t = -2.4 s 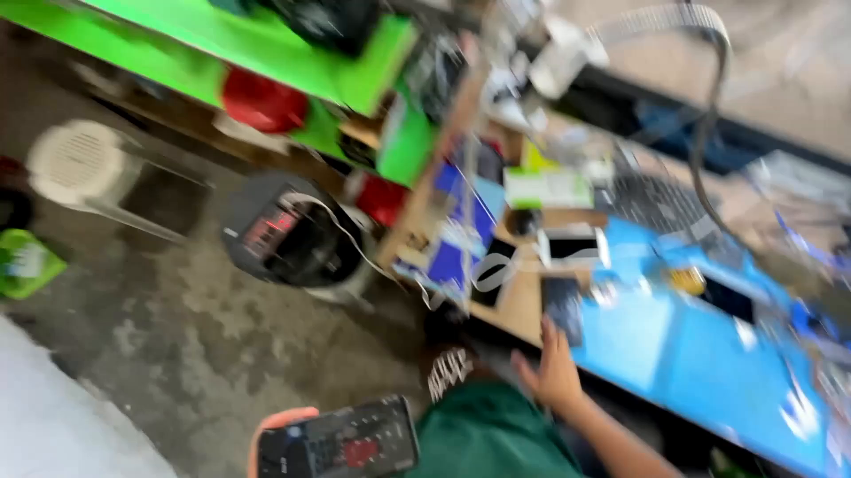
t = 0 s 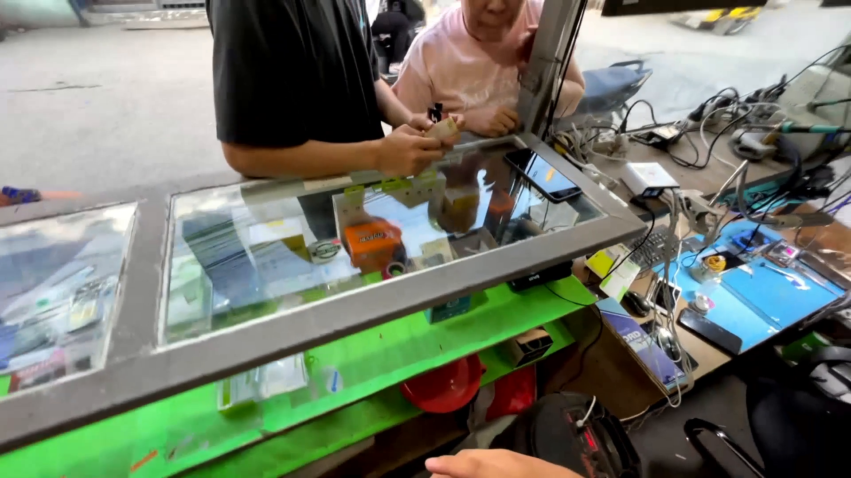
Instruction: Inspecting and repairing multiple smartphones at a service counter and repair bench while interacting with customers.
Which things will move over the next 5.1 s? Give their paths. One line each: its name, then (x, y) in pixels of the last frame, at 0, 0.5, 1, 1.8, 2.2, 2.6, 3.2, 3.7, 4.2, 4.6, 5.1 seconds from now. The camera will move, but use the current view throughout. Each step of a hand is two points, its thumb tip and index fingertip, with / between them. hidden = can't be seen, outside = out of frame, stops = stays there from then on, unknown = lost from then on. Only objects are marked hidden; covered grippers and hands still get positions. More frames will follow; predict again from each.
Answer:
black smartphone with red-figure wallpaper: hidden hidden (283, 356) (377, 206) (372, 197) (373, 199) (371, 197) (372, 198) (370, 193) (370, 189) (371, 197)

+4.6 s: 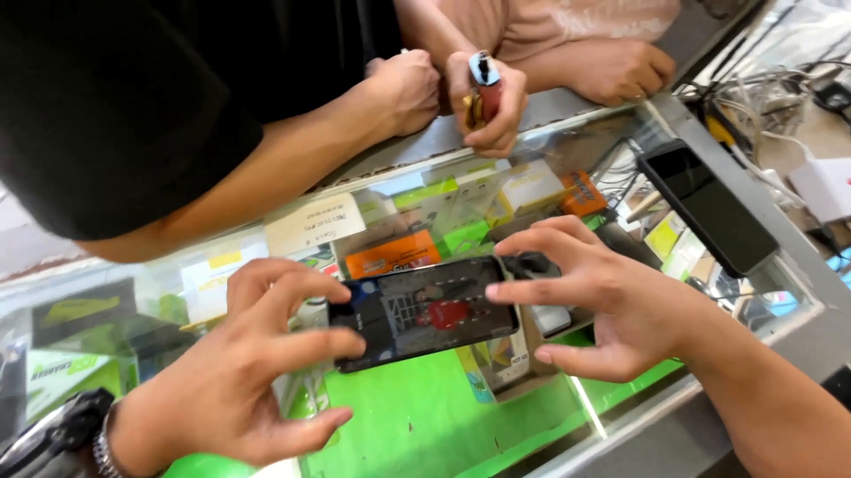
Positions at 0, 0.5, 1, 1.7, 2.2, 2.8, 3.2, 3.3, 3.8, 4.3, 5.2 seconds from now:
left hand: (346, 413)/(349, 357) (346, 381)/(335, 297) (341, 377)/(333, 296) (349, 382)/(332, 282) (347, 378)/(336, 284) (348, 376)/(337, 291) (346, 377)/(333, 290) (346, 377)/(333, 289) (350, 377)/(334, 290) (348, 378)/(331, 293) (354, 381)/(340, 278)
right hand: (537, 350)/(493, 302) (540, 390)/(492, 343) (528, 346)/(492, 297) (656, 266)/(746, 117) (647, 280)/(713, 144) (654, 305)/(680, 267) (571, 317)/(532, 264) (556, 324)/(516, 267) (538, 340)/(519, 256) (510, 347)/(487, 253) (497, 407)/(447, 321)

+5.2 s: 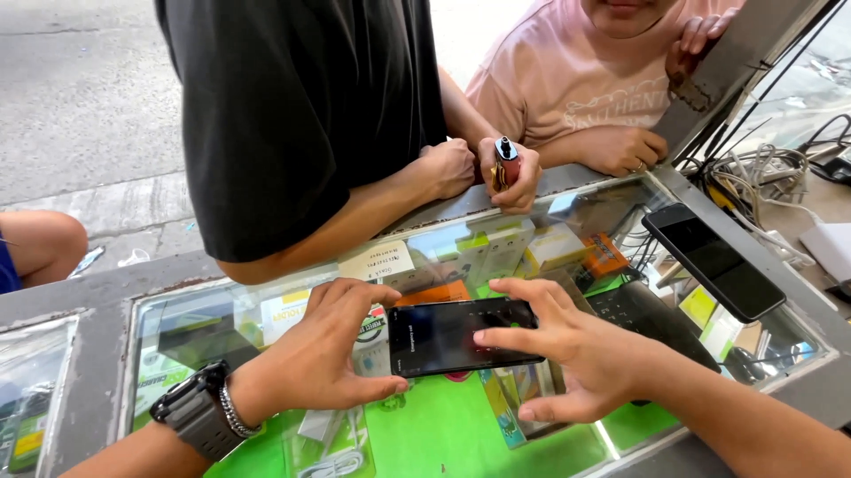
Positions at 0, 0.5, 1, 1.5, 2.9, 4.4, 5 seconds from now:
left hand: (404, 386)/(397, 303) (403, 386)/(398, 302) (404, 387)/(399, 304) (403, 388)/(398, 303) (405, 388)/(400, 306) (391, 391)/(406, 283) (404, 392)/(402, 284)
right hand: (522, 414)/(480, 339) (527, 419)/(477, 349) (514, 399)/(473, 315) (530, 409)/(488, 356) (531, 385)/(495, 332) (598, 349)/(532, 253) (556, 353)/(519, 305)

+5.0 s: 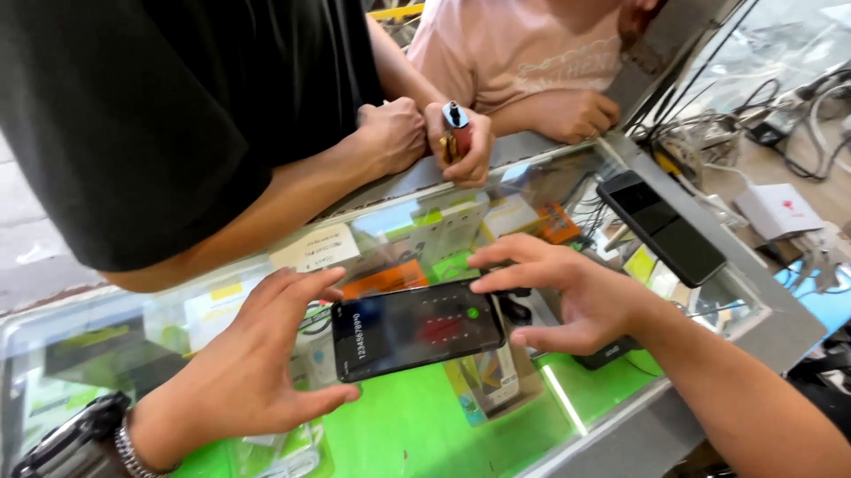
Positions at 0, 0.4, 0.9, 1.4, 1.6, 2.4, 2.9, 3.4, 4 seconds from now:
left hand: (353, 392)/(343, 272) (353, 389)/(342, 272) (354, 387)/(343, 271) (353, 388)/(342, 271) (353, 389)/(341, 271) (344, 418)/(337, 283) (346, 404)/(320, 305) (347, 383)/(334, 297) (340, 374)/(334, 299)
right hand: (516, 336)/(475, 288) (520, 303)/(487, 312) (522, 319)/(476, 334) (520, 320)/(477, 334) (513, 320)/(474, 320) (480, 371)/(439, 289) (484, 359)/(443, 281) (506, 383)/(463, 349) (523, 354)/(498, 236)

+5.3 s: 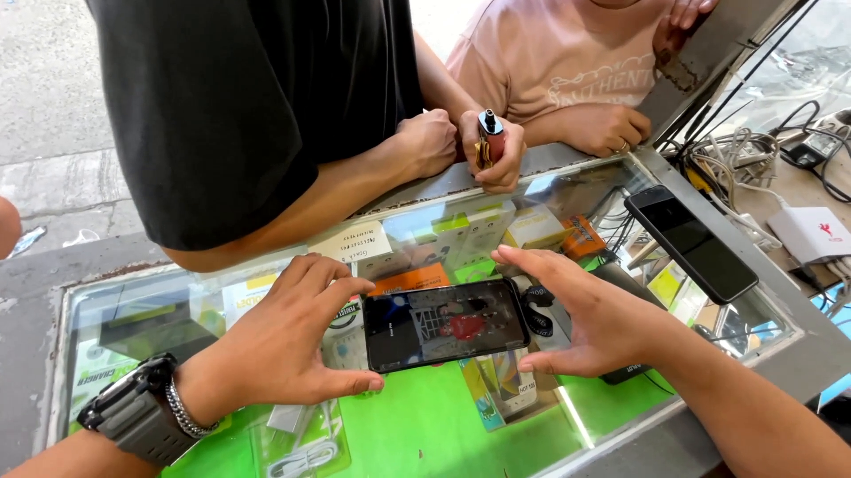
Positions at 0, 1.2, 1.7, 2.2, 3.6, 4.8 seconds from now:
left hand: (380, 384)/(373, 290) (379, 382)/(368, 298) (381, 391)/(371, 277) (379, 387)/(374, 275) (494, 151)/(483, 173) (386, 381)/(385, 274)
right hand: (524, 367)/(505, 249) (521, 356)/(494, 267) (536, 346)/(534, 280) (527, 355)/(511, 292) (581, 369)/(584, 358) (496, 429)/(449, 355)

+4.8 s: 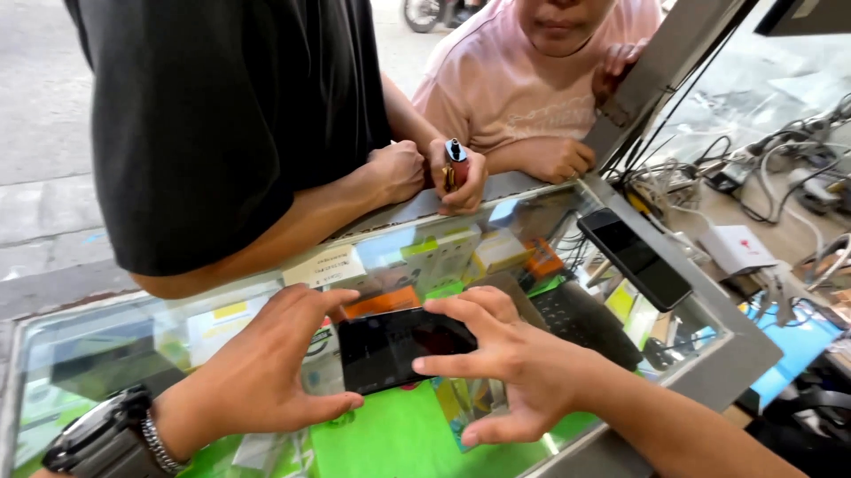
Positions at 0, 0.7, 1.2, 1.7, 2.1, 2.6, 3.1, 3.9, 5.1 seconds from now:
left hand: (358, 402)/(356, 297) (343, 401)/(321, 333) (353, 420)/(334, 266) (352, 411)/(334, 270) (353, 412)/(345, 289) (354, 408)/(345, 314) (343, 405)/(340, 324) (348, 400)/(342, 327) (350, 403)/(346, 312)
right hand: (467, 440)/(420, 372) (490, 361)/(509, 312) (494, 386)/(475, 287) (504, 393)/(483, 264) (493, 393)/(471, 274) (478, 386)/(460, 288) (497, 363)/(471, 282) stops

